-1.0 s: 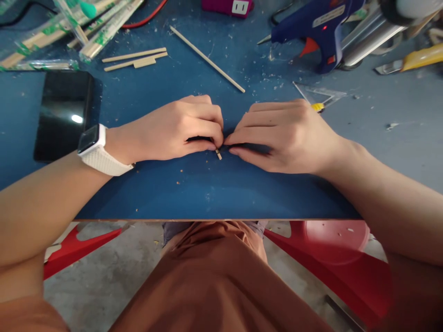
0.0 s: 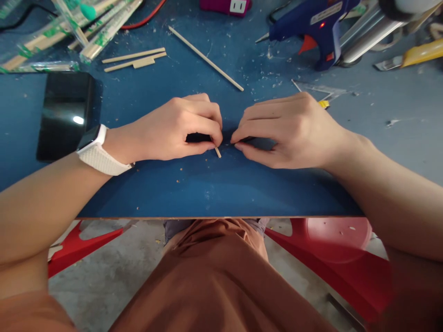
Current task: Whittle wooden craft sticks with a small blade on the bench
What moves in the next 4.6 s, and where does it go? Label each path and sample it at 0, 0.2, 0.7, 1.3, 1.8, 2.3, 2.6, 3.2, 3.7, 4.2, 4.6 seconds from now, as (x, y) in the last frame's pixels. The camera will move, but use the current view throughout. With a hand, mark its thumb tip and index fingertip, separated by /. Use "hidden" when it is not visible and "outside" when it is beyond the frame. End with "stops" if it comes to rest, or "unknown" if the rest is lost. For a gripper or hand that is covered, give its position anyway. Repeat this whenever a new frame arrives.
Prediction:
small yellow craft knife with dark blade: (323, 104) (321, 105) (309, 113) (317, 109) stops
left hand: (216, 142)/(215, 154) (216, 142)/(215, 154) (215, 140)/(213, 151) (214, 142)/(215, 152) (212, 142)/(214, 152) (214, 144)/(215, 152) (216, 146)/(215, 153) (215, 146)/(216, 155) (222, 149)/(217, 157) (220, 154)/(215, 156) (223, 154)/(215, 155)
right hand: (236, 138)/(231, 146) (235, 140)/(232, 146) (224, 148)/(220, 151) (230, 144)/(227, 146) (229, 143)/(226, 146) (229, 144)/(224, 149) (229, 145)/(225, 152) (229, 145)/(226, 151) (228, 149)/(228, 155) (229, 148)/(228, 151) (228, 147)/(223, 151)

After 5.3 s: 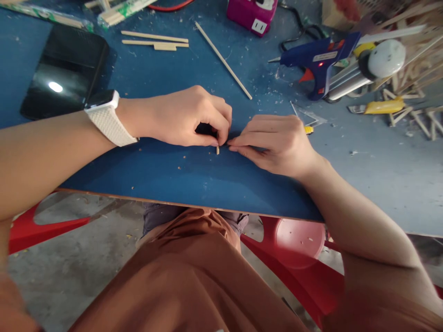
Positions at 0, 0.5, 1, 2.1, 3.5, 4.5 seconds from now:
small yellow craft knife with dark blade: (308, 130) (303, 135) (230, 141) (234, 145) (230, 144) (227, 147)
right hand: (229, 146)/(224, 150) (226, 146)/(223, 151) (228, 153)/(228, 143) (237, 147)/(237, 151) (238, 145)/(226, 148) (230, 148)/(233, 152)

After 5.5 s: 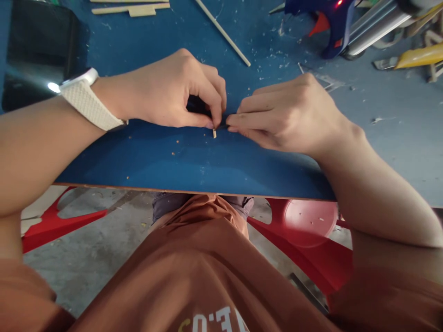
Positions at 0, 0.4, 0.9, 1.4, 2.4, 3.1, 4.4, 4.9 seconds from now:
left hand: (230, 126)/(214, 133) (232, 128)/(214, 132) (223, 124)/(215, 133) (214, 125)/(212, 131) (213, 123)/(209, 134) (223, 124)/(218, 137) stops
right hand: (232, 123)/(230, 126) (233, 127)/(230, 128) (232, 125)/(226, 128) (232, 122)/(225, 128) (227, 122)/(227, 131) (241, 122)/(241, 129) (241, 120)/(241, 130) (239, 123)/(237, 131)

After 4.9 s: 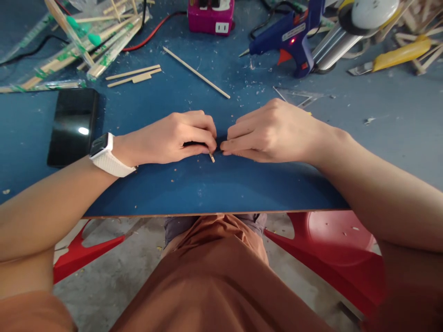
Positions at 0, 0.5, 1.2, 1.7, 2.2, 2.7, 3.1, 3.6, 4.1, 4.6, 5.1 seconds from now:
right hand: (227, 148)/(230, 152) (223, 147)/(231, 153) (223, 153)/(223, 150) (230, 146)/(223, 150) (229, 145)/(219, 148) (222, 149)/(213, 151) (220, 147)/(216, 151) (223, 149)/(218, 147) (225, 149)/(221, 149) (224, 148)/(223, 151) (222, 152)/(222, 154)

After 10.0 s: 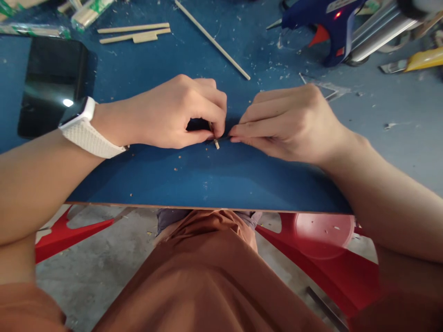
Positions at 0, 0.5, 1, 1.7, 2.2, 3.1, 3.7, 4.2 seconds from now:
left hand: (217, 128)/(213, 142) (217, 129)/(213, 145) (219, 130)/(214, 143) (221, 128)/(213, 142) (227, 129)/(212, 141) (218, 129)/(210, 143) (224, 133)/(211, 143) (216, 132)/(211, 143)

